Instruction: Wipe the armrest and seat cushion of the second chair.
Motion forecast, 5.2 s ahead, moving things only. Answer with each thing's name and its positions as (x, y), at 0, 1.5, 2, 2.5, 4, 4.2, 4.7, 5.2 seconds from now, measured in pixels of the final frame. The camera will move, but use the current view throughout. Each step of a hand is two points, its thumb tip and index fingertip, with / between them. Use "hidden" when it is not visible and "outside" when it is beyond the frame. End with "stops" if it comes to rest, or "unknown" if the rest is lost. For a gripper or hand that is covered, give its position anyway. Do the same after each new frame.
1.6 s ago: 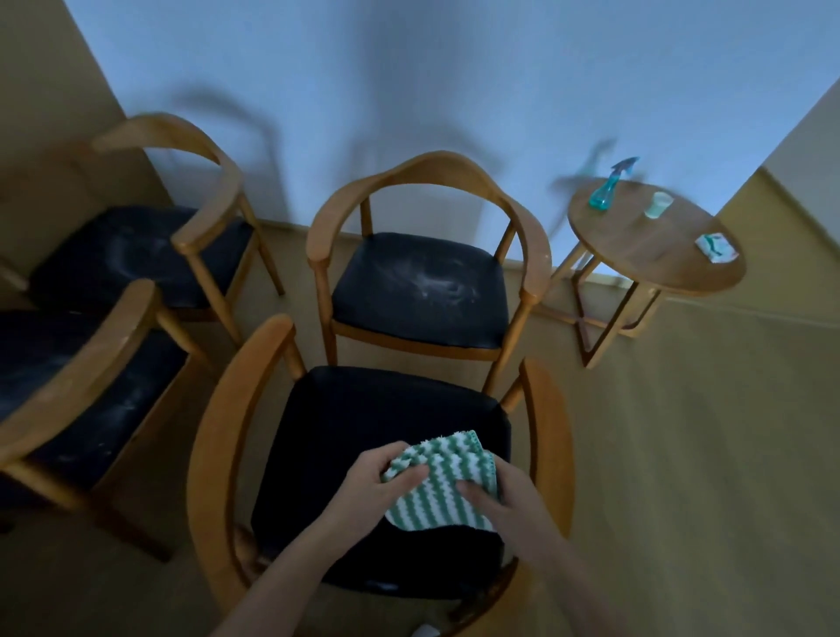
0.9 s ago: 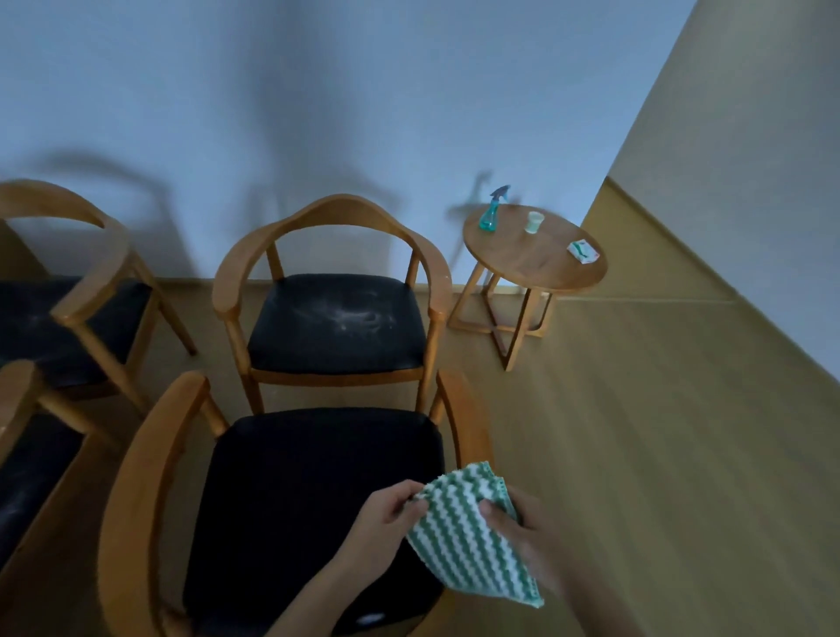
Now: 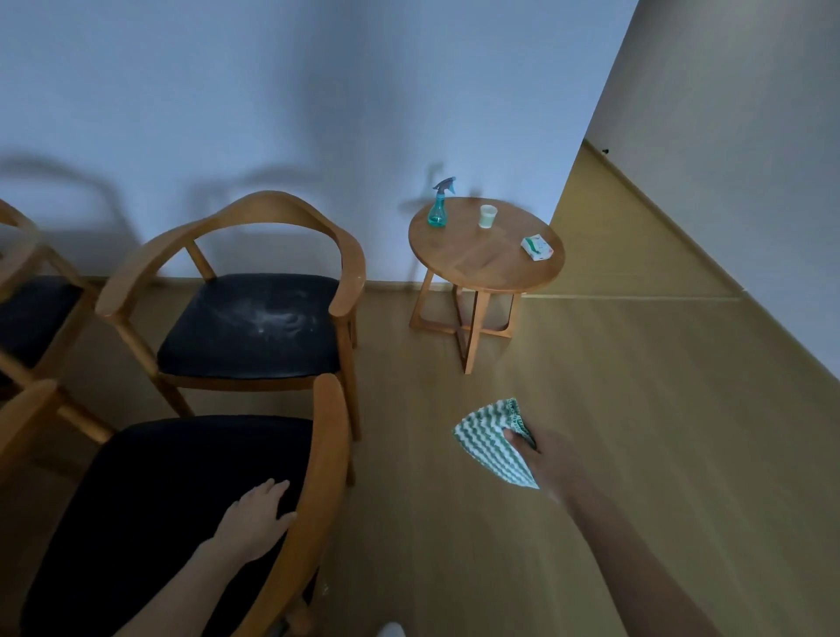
green and white striped cloth: (497, 443) (429, 238) (360, 219) (331, 226) (346, 264) (341, 238) (316, 222) (348, 241)
left hand: (300, 505)/(284, 470) (354, 275)/(334, 265) (310, 263)/(289, 260) (338, 289)/(310, 295) (332, 300)/(313, 310) stops
right hand: (504, 429)/(506, 437) (428, 226)/(433, 234) (357, 206)/(360, 213) (333, 216)/(327, 220) (358, 273)/(341, 275) (348, 249)/(331, 242) (323, 237)/(310, 230) (356, 252)/(342, 248)

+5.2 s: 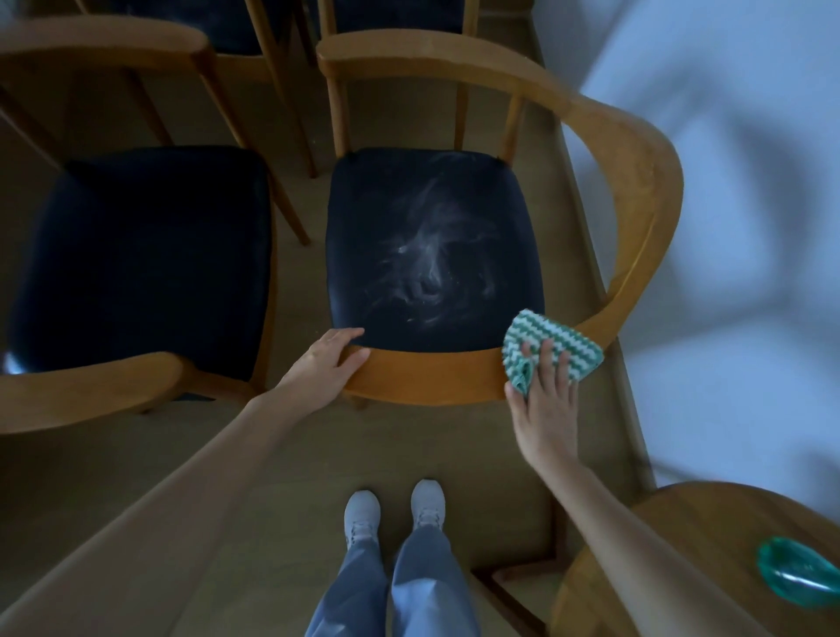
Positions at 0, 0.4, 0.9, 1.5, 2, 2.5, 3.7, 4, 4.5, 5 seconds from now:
green and white striped cloth: (547, 351) (412, 368) (348, 369) (494, 366) (614, 291) (600, 311) (348, 388) (339, 368) (465, 397) (607, 334)
left hand: (365, 345)/(362, 323) (334, 359)/(332, 342) (294, 367)/(299, 356) (340, 342)/(349, 333) (356, 327)/(369, 345) (357, 340)/(365, 338) (314, 353)/(333, 343) (313, 336)/(335, 348) (338, 346)/(350, 336) (363, 327)/(374, 349)
right hand: (512, 377)/(535, 340) (371, 399)/(387, 355) (298, 366)/(321, 334) (474, 346)/(489, 340) (593, 283)/(599, 282) (577, 317)/(586, 294) (354, 367)/(345, 370) (350, 360)/(329, 356) (468, 386)/(459, 386) (593, 323)/(627, 321)

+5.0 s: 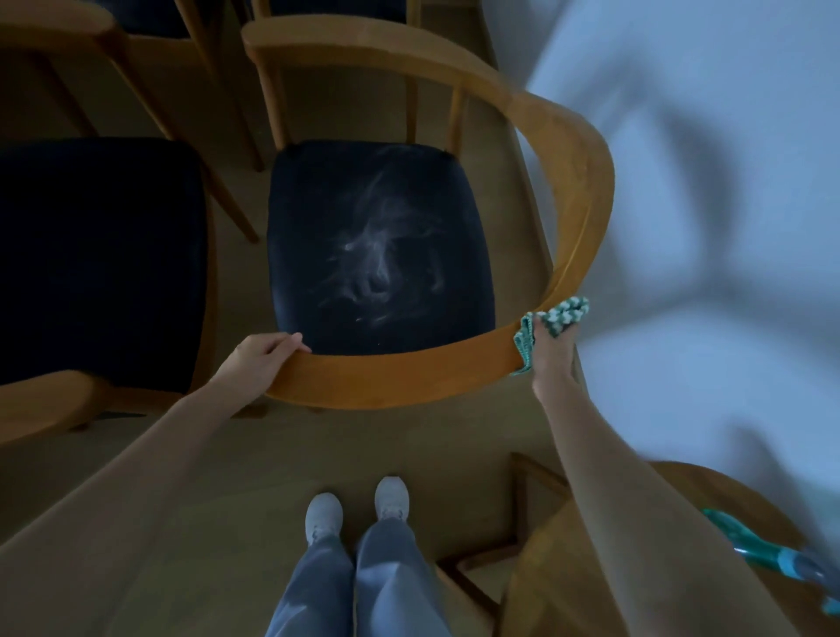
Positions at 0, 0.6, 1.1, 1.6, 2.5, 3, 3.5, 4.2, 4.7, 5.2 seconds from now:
green and white striped cloth: (547, 327) (567, 290) (587, 246) (588, 169) (570, 133) (608, 194) (594, 207) (530, 123) (547, 157) (558, 288)
left hand: (299, 332)/(313, 354) (322, 323)/(330, 340) (443, 234)/(440, 224) (502, 184)/(491, 177) (536, 171)/(517, 164) (585, 185)/(578, 191) (586, 193)/(569, 205) (525, 95)/(495, 108) (549, 134)/(536, 147) (559, 273)/(536, 272)
right hand: (534, 317)/(566, 313) (551, 282)/(579, 273) (583, 235)/(610, 218) (580, 169)/(602, 132) (564, 137)/(563, 106) (637, 172)/(618, 155) (622, 177)/(620, 152) (609, 125)/(591, 121) (595, 133)/(581, 121) (593, 129)/(582, 115)

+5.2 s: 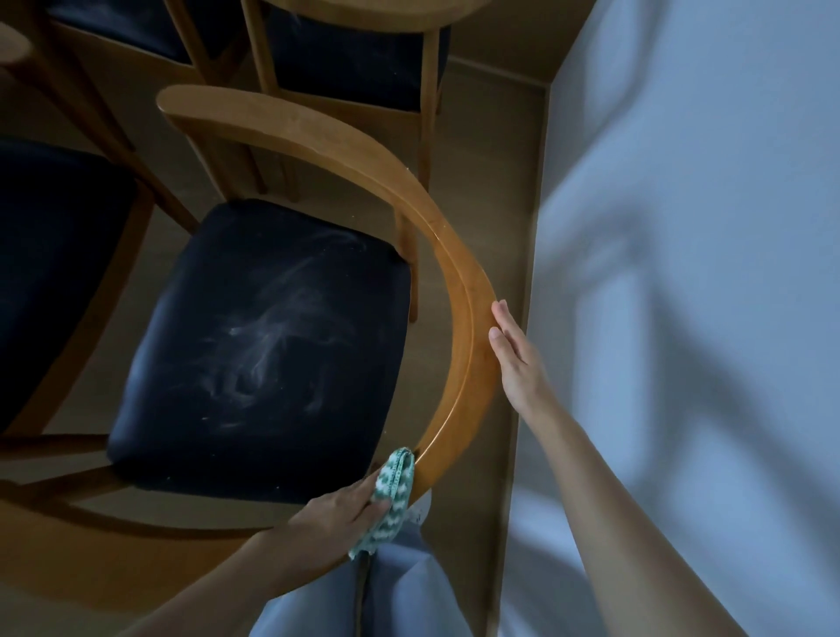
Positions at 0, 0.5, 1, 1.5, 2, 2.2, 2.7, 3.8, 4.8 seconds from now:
green and white striped cloth: (387, 499) (459, 389) (457, 264) (481, 311) (480, 317) (470, 314) (467, 260) (463, 425) (482, 386)
left hand: (387, 487)/(385, 459) (468, 366)/(471, 359) (453, 243)/(424, 229) (483, 274)/(482, 274) (479, 296)/(474, 266) (462, 285)/(444, 253) (450, 271)/(444, 245) (475, 279)/(457, 256) (463, 313)/(455, 286)
right hand: (489, 325)/(495, 295) (489, 328)/(494, 299) (490, 337)/(510, 307) (493, 321)/(500, 294) (515, 312)/(500, 302) (484, 290)/(500, 272) (470, 252)/(458, 257) (471, 410)/(475, 389) (497, 369)/(459, 370)

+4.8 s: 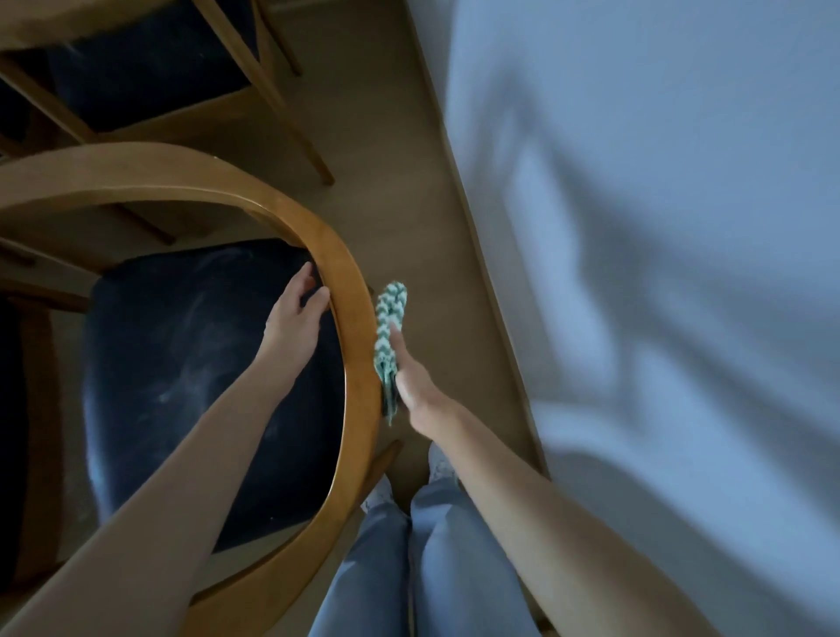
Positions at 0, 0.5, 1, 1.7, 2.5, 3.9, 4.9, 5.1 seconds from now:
green and white striped cloth: (388, 344) (356, 474) (352, 486) (368, 298) (276, 221) outside (136, 155) (62, 161)
left hand: (322, 284)/(311, 258) (345, 337)/(329, 293) (349, 381)/(337, 331) (329, 330)/(328, 296) (279, 235)/(249, 232) (86, 241)/(62, 267) (89, 217)/(66, 241) (73, 204)/(45, 222)
right hand: (387, 323)/(366, 337) (355, 465)/(381, 448) (368, 469)/(359, 456) (339, 265)/(348, 270) (262, 226)/(238, 159) outside (119, 171)/(93, 144) (27, 168)/(1, 151)

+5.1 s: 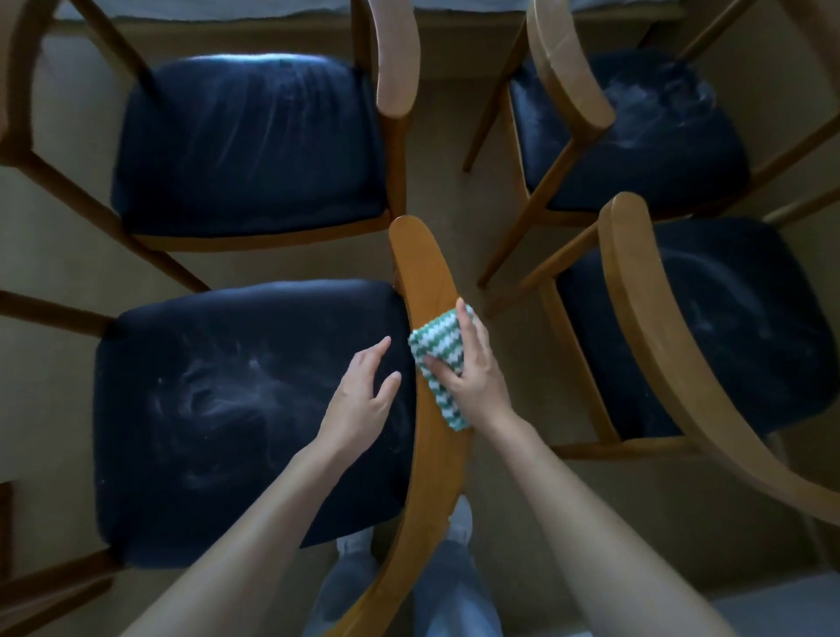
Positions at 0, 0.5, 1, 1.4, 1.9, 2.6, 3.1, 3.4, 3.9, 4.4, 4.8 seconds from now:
green and white striped cloth: (444, 360) (408, 240) (433, 296) (467, 419) (422, 544) (456, 376) (463, 374) (421, 356) (427, 297) (413, 245) (438, 406)
left hand: (395, 369)/(386, 331) (428, 300)/(404, 263) (430, 312)/(408, 274) (431, 331)/(412, 291) (444, 373)/(425, 331) (436, 392)/(424, 358) (467, 359)/(441, 359) (378, 353)/(370, 362) (427, 281)/(387, 267) (416, 232)/(395, 224) (446, 400)/(414, 358)
right hand: (422, 344)/(462, 293) (392, 240)/(396, 209) (422, 285)/(437, 254) (465, 407)/(474, 367) (396, 529)/(457, 491) (443, 353)/(476, 323) (474, 340)/(476, 320) (485, 342)/(496, 317) (485, 341)/(491, 323) (462, 315)/(463, 294) (481, 323)/(475, 308)

